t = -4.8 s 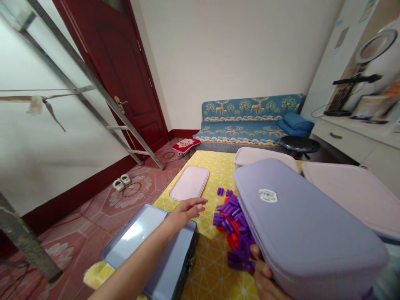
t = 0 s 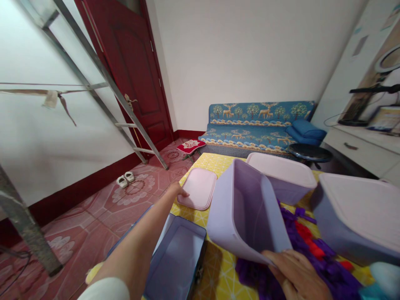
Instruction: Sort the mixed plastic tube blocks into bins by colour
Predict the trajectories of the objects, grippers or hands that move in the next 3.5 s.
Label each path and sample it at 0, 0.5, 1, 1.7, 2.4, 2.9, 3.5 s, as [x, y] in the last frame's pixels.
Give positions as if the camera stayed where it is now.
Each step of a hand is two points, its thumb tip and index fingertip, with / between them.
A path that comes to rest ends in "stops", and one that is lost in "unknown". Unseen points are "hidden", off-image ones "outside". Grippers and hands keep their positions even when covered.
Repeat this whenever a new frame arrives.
lavender plastic bin: hidden [242, 202] [210, 175] [225, 169] stops
pink plastic lid: [198, 188] [182, 164] [166, 169] [165, 182] [162, 188] [162, 190] [151, 187]
blue hinged tin box: [169, 254] [169, 254] [169, 254] [169, 254] [169, 254] [169, 254] [163, 265]
left hand: [189, 194]/[182, 187] [167, 169]/[167, 171] [151, 191]/[155, 186] [149, 203]/[150, 201] [144, 207]/[145, 203] [144, 208]/[144, 204] [134, 208]/[137, 205]

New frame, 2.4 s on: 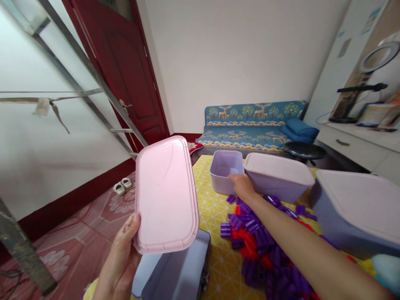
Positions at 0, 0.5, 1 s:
pink plastic lid: [166, 195] [166, 196] [156, 190]
left hand: [146, 214]/[146, 211] [145, 215]/[145, 211] [135, 216]/[138, 213]
right hand: [237, 182]/[229, 181] [239, 182]/[231, 182] outside/[178, 299]

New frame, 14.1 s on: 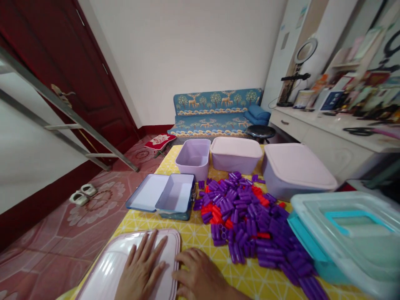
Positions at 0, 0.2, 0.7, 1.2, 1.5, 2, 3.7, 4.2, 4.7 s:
pink plastic lid: [130, 268] [191, 241] stops
clear lid with blue handle: [353, 233] [353, 233] [353, 233] [353, 233] [353, 233] [367, 238] hidden hidden [130, 273]
turquoise plastic bin: [322, 254] [322, 254] [322, 254] [322, 254] [322, 254] [327, 255] [328, 253] [314, 249] [294, 244]
left hand: [160, 262]/[166, 241] [160, 259]/[165, 237] [179, 250]/[184, 234] [235, 254]/[240, 253] [249, 265]/[257, 265] [320, 291]/[336, 261] outside/[334, 260] unknown
right hand: [176, 298]/[174, 277] [179, 294]/[174, 267] [188, 276]/[185, 267] [309, 292]/[291, 274] outside [353, 274]/[339, 252] unknown

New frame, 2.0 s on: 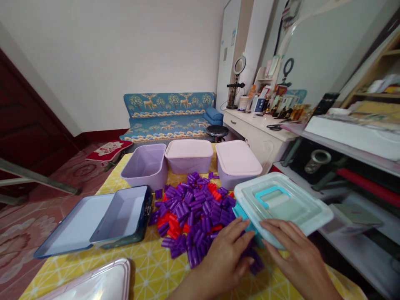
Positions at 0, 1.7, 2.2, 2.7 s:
clear lid with blue handle: [280, 204] hidden hidden outside
turquoise plastic bin: [256, 228] [252, 230] [237, 234] [211, 241]
left hand: [250, 263]/[258, 233] [263, 264]/[258, 232] unknown

